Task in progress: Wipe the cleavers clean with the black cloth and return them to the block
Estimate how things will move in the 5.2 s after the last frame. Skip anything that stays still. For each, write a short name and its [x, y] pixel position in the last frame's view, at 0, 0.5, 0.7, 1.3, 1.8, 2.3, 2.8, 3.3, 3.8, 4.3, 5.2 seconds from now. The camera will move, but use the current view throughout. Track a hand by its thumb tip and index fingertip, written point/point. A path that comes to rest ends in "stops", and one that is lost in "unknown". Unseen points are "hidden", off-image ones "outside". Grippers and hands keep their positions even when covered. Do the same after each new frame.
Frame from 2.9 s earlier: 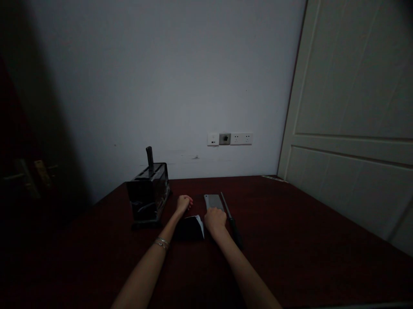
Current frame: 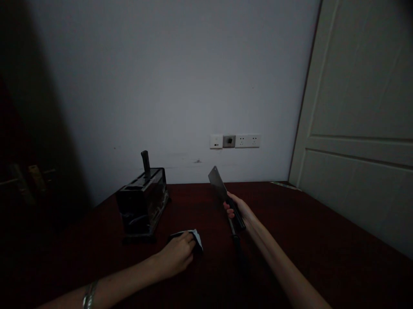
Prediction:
steel cleaver with black handle: [222, 191] [222, 193] [222, 194] [220, 197] [224, 195] [224, 185] [223, 191] [221, 192] [218, 175] [222, 182] [219, 192]
black cloth with pale edge: [192, 238] [193, 203] [191, 186] [208, 178] [216, 182] [213, 180] [210, 178] [207, 165] [217, 189] [220, 196] [205, 166]
left hand: [191, 255]/[198, 252] [191, 196]/[194, 199] [190, 179]/[193, 180] [209, 175]/[211, 172] [218, 184]/[219, 179] unknown

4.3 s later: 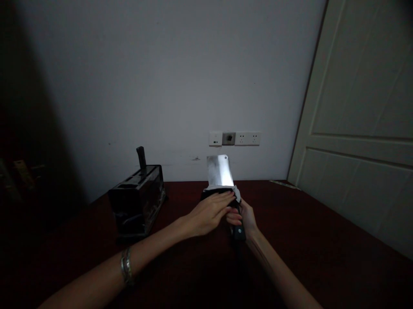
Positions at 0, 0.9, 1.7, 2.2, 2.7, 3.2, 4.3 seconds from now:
steel cleaver with black handle: [221, 180] [219, 191] [219, 177] [221, 193] [225, 191] [224, 176] [220, 190]
black cloth with pale edge: [219, 195] [204, 163] [216, 191] [208, 169] [207, 168] [216, 188] [213, 253]
left hand: [229, 208]/[238, 196] [212, 166]/[217, 157] [224, 209]/[235, 198] [217, 178]/[223, 170] [213, 178]/[220, 169] [220, 204]/[230, 194] [214, 234]/[211, 238]
right hand: [234, 193]/[233, 204] [228, 195]/[227, 209] [232, 196]/[229, 206] [228, 196]/[228, 208] [231, 194]/[231, 205] [234, 192]/[234, 204] [227, 193]/[224, 206]

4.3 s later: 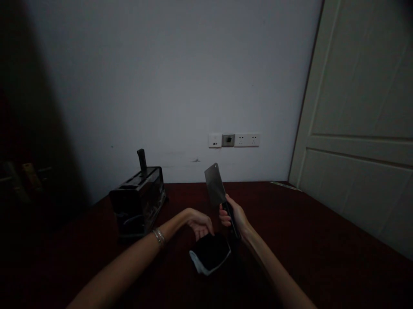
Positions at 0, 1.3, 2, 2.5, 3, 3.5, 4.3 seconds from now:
steel cleaver with black handle: [218, 191] [214, 192] [215, 191] [215, 191] [220, 193] [215, 191] [212, 186]
left hand: [212, 235]/[209, 239] [217, 196]/[216, 212] [215, 194]/[217, 211] [215, 196]/[219, 211] [217, 196]/[220, 214] [213, 193]/[215, 208] [205, 190]/[210, 204]

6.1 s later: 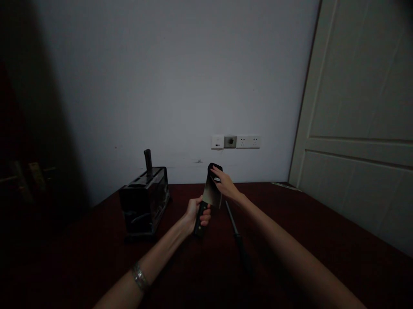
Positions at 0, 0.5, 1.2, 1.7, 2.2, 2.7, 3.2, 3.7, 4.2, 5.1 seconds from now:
steel cleaver with black handle: [210, 195] [208, 196] [210, 203] [211, 205] [208, 195] [212, 210] [216, 193] [214, 201] [215, 211] [214, 191]
black cloth with pale edge: [215, 173] [210, 182] [212, 188] [219, 182] [212, 209] [220, 187] [210, 204] [209, 214] [222, 184] [213, 208]
left hand: [203, 197]/[208, 206] [203, 198]/[206, 205] [202, 202]/[206, 211] [203, 206]/[206, 217] [199, 208]/[201, 217] [203, 211]/[208, 224] [202, 212]/[205, 225] [201, 214]/[202, 225] [205, 211]/[208, 225] [200, 205]/[204, 218]
right hand: [213, 180]/[209, 169] [211, 191]/[203, 180] [214, 197]/[205, 186] [218, 192]/[212, 180] [216, 224]/[204, 208] [221, 197]/[214, 185] [218, 220]/[203, 205] [216, 232]/[201, 219] [224, 195]/[215, 182] [222, 226]/[204, 208]

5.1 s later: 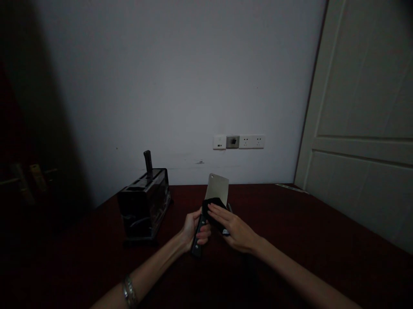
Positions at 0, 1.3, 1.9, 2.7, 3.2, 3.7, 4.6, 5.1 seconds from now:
steel cleaver with black handle: [216, 194] hidden [212, 201] [208, 189] [210, 184] [212, 185] [212, 185] [214, 189]
black cloth with pale edge: [216, 212] [212, 210] [238, 179] [231, 180] [218, 196] [218, 198] [221, 198] [231, 185]
right hand: [225, 232]/[206, 212] [215, 225]/[203, 210] [244, 177]/[242, 175] [226, 181]/[228, 177] [223, 200]/[210, 193] [224, 204]/[209, 196] [221, 200]/[212, 193] [230, 186]/[224, 180]

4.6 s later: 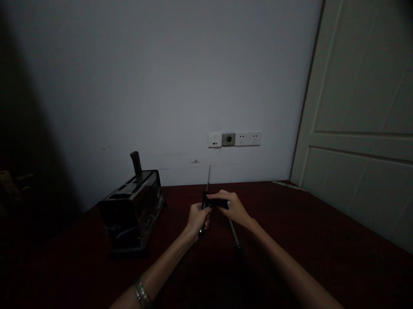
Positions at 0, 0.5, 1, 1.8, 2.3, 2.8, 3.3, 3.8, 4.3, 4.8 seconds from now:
steel cleaver with black handle: [208, 188] [210, 192] [210, 186] [210, 182] [211, 181] [209, 182] [214, 188] stops
black cloth with pale edge: [217, 203] [228, 188] [218, 198] [214, 203] [216, 203] [218, 202] [234, 186] [238, 183] [247, 178] [256, 173]
left hand: [213, 208]/[209, 212] [210, 205]/[207, 210] [206, 213]/[208, 210] [206, 219]/[207, 214] [207, 219]/[209, 214] [206, 218]/[207, 212] [210, 206]/[206, 210] [210, 200]/[208, 207] [210, 199]/[208, 205] [204, 194]/[212, 205]
right hand: [217, 204]/[208, 197] [226, 189]/[220, 182] [215, 200]/[209, 196] [213, 208]/[205, 203] [214, 208]/[206, 204] [221, 205]/[210, 201] [234, 189]/[225, 185] [236, 186]/[228, 181] [242, 181]/[235, 175] [249, 173]/[245, 167]

